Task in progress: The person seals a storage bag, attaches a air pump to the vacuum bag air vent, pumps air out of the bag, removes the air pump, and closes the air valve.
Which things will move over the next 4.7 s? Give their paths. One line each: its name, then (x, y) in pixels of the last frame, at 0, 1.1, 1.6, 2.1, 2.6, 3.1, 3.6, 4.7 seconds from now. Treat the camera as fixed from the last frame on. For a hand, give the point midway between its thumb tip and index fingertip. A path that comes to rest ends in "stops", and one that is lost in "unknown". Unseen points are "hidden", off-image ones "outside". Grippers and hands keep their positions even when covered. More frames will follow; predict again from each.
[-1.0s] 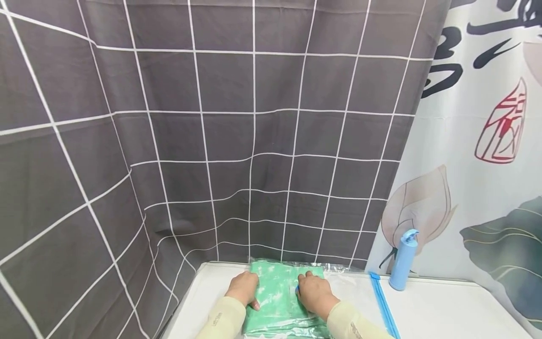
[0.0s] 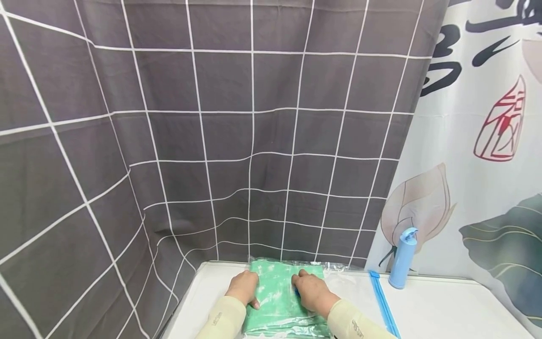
round blue valve cap: hidden (341, 291) (409, 302) (413, 308) (417, 315) stops
light blue hand air pump: (403, 259) (403, 259) (403, 259) (403, 259) (403, 259) (403, 258) (404, 258) (309, 263)

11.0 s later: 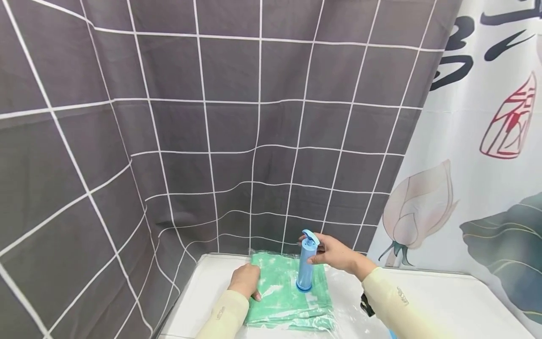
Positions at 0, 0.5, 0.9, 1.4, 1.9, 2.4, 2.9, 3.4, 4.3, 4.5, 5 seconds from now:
left hand: (261, 292) (261, 292) (261, 293) (260, 293) (275, 280) (315, 265) (314, 267) (313, 267) (318, 264) stops
right hand: (307, 253) (306, 255) (308, 254) (310, 252) (310, 255) (307, 254) (308, 254) (308, 241) (310, 242) (309, 243) (315, 209)

